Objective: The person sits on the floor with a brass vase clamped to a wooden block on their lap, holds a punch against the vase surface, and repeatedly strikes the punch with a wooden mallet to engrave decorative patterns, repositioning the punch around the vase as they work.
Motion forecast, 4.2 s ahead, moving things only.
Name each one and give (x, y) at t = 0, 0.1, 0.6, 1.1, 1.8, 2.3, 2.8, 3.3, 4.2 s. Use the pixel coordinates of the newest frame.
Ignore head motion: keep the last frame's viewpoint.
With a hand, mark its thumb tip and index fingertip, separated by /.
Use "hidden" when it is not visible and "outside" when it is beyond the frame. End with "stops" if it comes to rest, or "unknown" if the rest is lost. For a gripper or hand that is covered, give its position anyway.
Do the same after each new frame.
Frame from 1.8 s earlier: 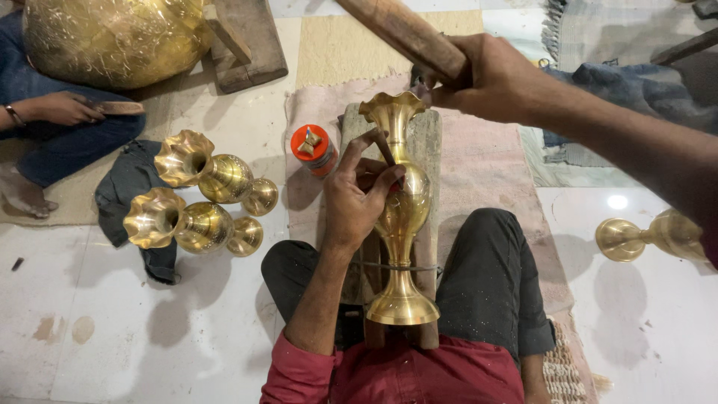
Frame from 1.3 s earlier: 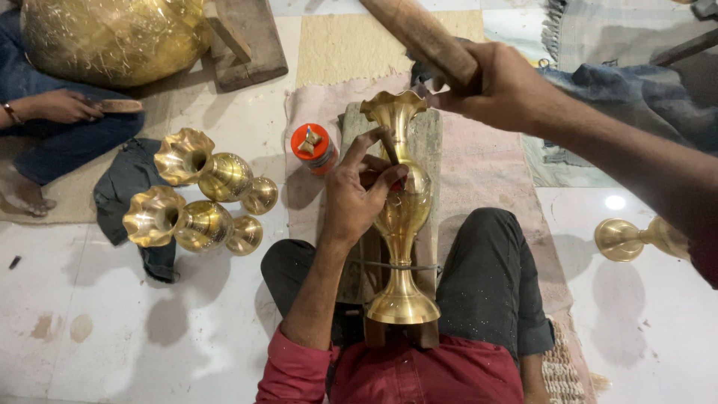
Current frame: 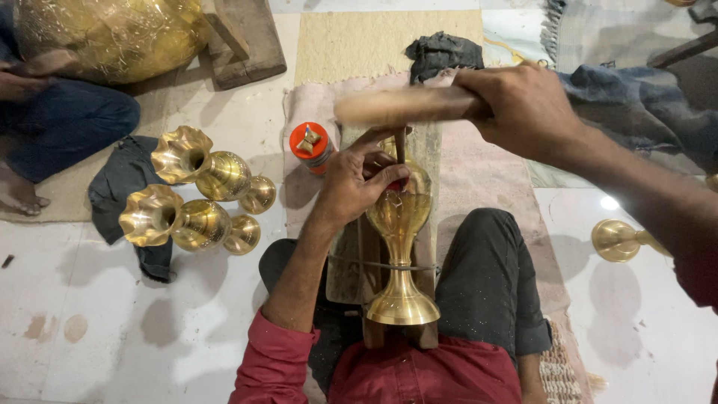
wooden stick mallet: (417, 105) (467, 47) (479, 55) (456, 62) (449, 144) (459, 163) (486, 172) (536, 163) (587, 154)
metal engraving punch: (401, 151) (401, 150) (404, 152) (401, 152) (385, 155) (409, 164) (437, 166) (441, 166) (445, 169)
left hand: (406, 172)/(400, 131) (405, 174)/(397, 130) (407, 171)/(399, 128) (403, 169)/(405, 126) (396, 172)/(384, 132) (412, 178)/(412, 139) (427, 187)/(448, 145) (426, 190)/(448, 147) (425, 189)/(456, 149)
right hand: (466, 102)/(461, 94) (459, 109)/(461, 108) (457, 108)/(458, 104) (466, 121)/(469, 105) (483, 170)/(490, 154) (478, 196)/(493, 178) (491, 217)/(499, 209) (520, 202)/(524, 192) (522, 196)/(528, 193)

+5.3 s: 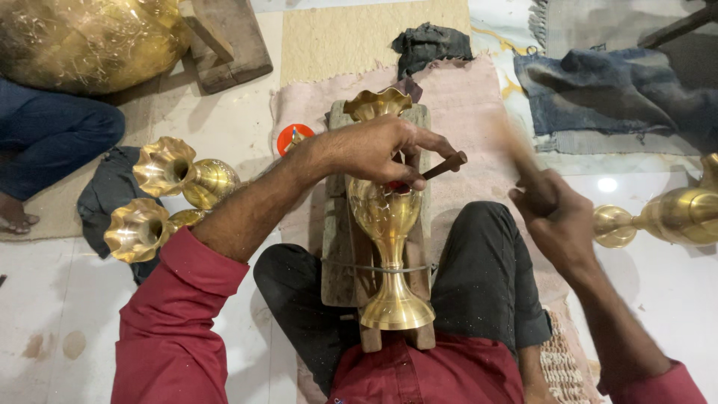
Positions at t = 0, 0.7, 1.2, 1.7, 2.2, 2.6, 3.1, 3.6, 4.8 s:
wooden stick mallet: (524, 165) (502, 176) (452, 162) (419, 118) (384, 116) (369, 106) (374, 99) (397, 111) (395, 129)
metal engraving punch: (441, 168) (438, 168) (370, 168) (369, 175) (369, 175) (370, 174) (375, 174) (378, 174) (386, 171)
left hand: (424, 190)/(459, 155) (422, 188)/(453, 149) (383, 179)/(369, 148) (385, 187)/(358, 161) (385, 188)/(359, 161) (387, 187)/(360, 157) (392, 191)/(366, 154) (391, 192)/(370, 154) (395, 186)/(386, 149)
right hand: (513, 197)/(523, 188) (507, 214)/(517, 203) (485, 178)/(501, 174) (477, 95)/(482, 91) (429, 103)/(404, 85) (441, 104)/(418, 85) (438, 107)/(432, 92) (445, 107)/(442, 105) (469, 112)/(463, 111)

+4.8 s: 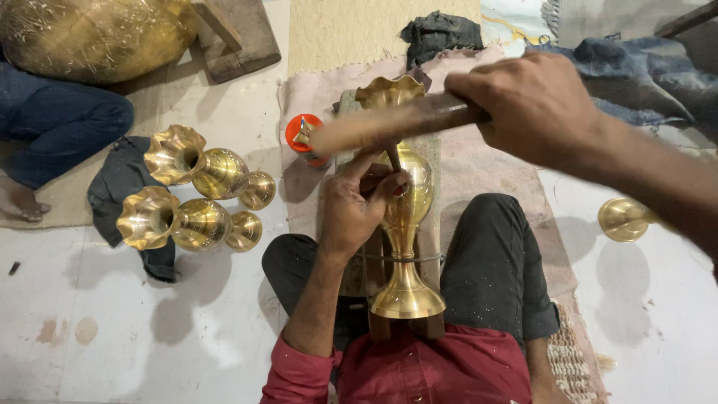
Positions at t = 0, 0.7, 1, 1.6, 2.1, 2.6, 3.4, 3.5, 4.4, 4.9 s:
wooden stick mallet: (404, 120) (463, 80) (445, 106) (458, 167) (455, 151) (465, 130) (453, 143) (487, 106) (457, 139) (469, 138)
metal engraving punch: (395, 162) (395, 159) (370, 152) (409, 174) (408, 172) (409, 172) (413, 171) (413, 171) (418, 170) (421, 169)
left hand: (404, 177)/(395, 140) (402, 179)/(397, 138) (382, 166)/(372, 134) (409, 197)/(409, 154) (411, 195)/(410, 148) (407, 191)/(411, 152) (408, 189)/(414, 161) (408, 192)/(414, 152) (405, 188)/(421, 145) (412, 194)/(430, 150)
right hand: (480, 102)/(474, 101) (460, 116)/(466, 106) (487, 149)/(496, 135) (484, 201)/(502, 180) (500, 164)/(507, 158) (495, 162)/(492, 143) (510, 160)/(509, 147) (503, 161)/(508, 150) (508, 162)/(506, 151) (507, 167)/(509, 149)

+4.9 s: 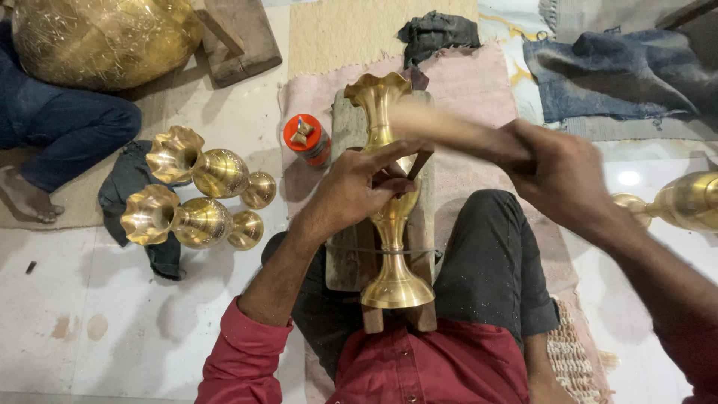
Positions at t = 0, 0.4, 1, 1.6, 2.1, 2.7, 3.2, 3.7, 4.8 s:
wooden stick mallet: (466, 135) (464, 140) (507, 120) (468, 155) (477, 144) (452, 135) (461, 56) (434, 83) (508, 49)
metal engraving punch: (417, 166) (421, 167) (424, 169) (335, 135) (332, 132) (398, 121) (403, 122) (410, 122) (418, 122)
left hand: (409, 191)/(426, 147) (410, 188)/(429, 146) (415, 190)/(434, 149) (351, 150)/(329, 110) (348, 144)/(327, 110) (402, 144)/(406, 99) (410, 149)/(409, 102) (411, 149)/(407, 110) (417, 149)/(424, 100)
right hand: (505, 163)/(506, 145) (503, 168)/(509, 157) (496, 162)/(502, 142) (476, 198)/(492, 191) (473, 195)/(477, 189) (491, 157)/(499, 142) (488, 103)/(490, 92) (469, 114)/(464, 89) (496, 117)/(496, 112)

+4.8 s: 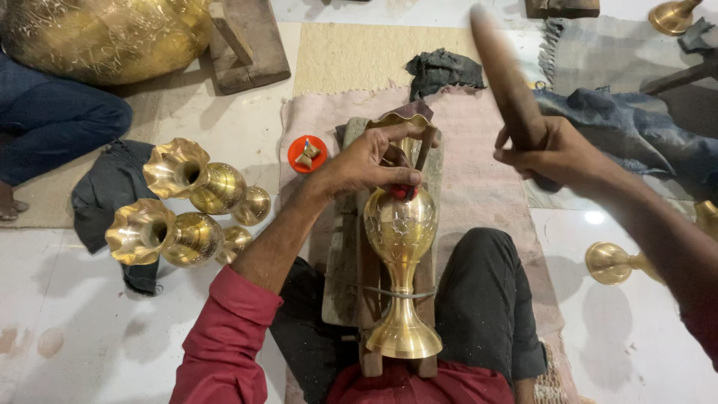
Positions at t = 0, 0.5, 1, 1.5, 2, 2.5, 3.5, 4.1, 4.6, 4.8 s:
wooden stick mallet: (513, 95) (494, 119) (497, 134) (507, 123) (540, 109) (556, 96) (510, 143) (544, 104) (570, 87) (490, 155)
metal engraving punch: (423, 155) (427, 156) (430, 158) (432, 161) (434, 163) (437, 166) (435, 170) (432, 172) (424, 173) (405, 163)
left hand: (420, 182)/(429, 134) (423, 184)/(440, 142) (424, 187)/(444, 144) (424, 188)/(447, 145) (424, 190)/(449, 150) (426, 192)/(450, 161) (423, 194)/(452, 164) (422, 197)/(447, 173) (416, 196)/(443, 174) (407, 180)/(430, 158)
right hand: (497, 158)/(496, 152) (512, 176)/(510, 163) (533, 176)/(536, 145) (535, 175)/(534, 154) (530, 169)/(528, 156) (529, 172)/(528, 166) (542, 179)/(538, 157) (528, 169)/(527, 150) (532, 168)/(536, 156) (552, 182)/(552, 168)

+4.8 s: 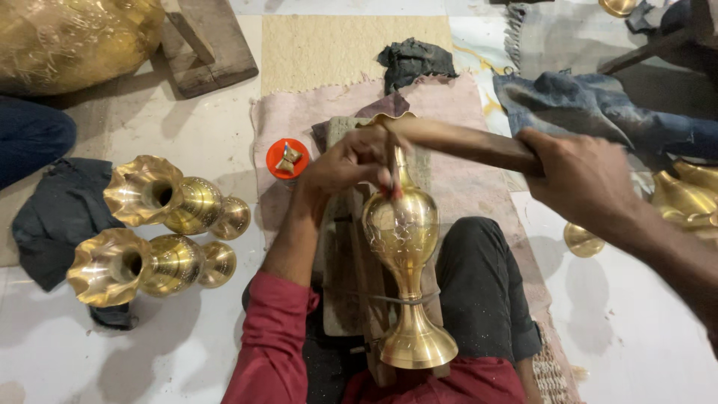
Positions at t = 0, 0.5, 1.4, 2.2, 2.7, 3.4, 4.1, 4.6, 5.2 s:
wooden stick mallet: (469, 144) (448, 152) (406, 109) (420, 97) (416, 117) (410, 73) (421, 116) (463, 79) (414, 106)
metal engraving punch: (392, 160) (408, 155) (386, 150) (384, 152) (385, 148) (344, 142) (375, 152) (384, 148) (387, 148)
brass vase with fluted rim: (401, 233) (401, 233) (401, 233) (401, 233) (401, 233) (391, 229) (385, 226) stops
left hand: (395, 178)/(415, 152) (413, 182)/(415, 142) (395, 172)/(377, 127) (389, 170)/(376, 131) (391, 169)/(381, 126) (357, 148)/(337, 122) (382, 175)/(382, 135) (389, 174)/(382, 134) (397, 172)/(396, 136)
right hand: (530, 166)/(529, 152) (472, 175)/(478, 158) (429, 148)/(424, 132) (433, 138)/(429, 130) (446, 148)/(444, 124) (364, 104)/(361, 109) (430, 151)/(439, 136) (440, 126)/(437, 122) (445, 133)/(439, 119)

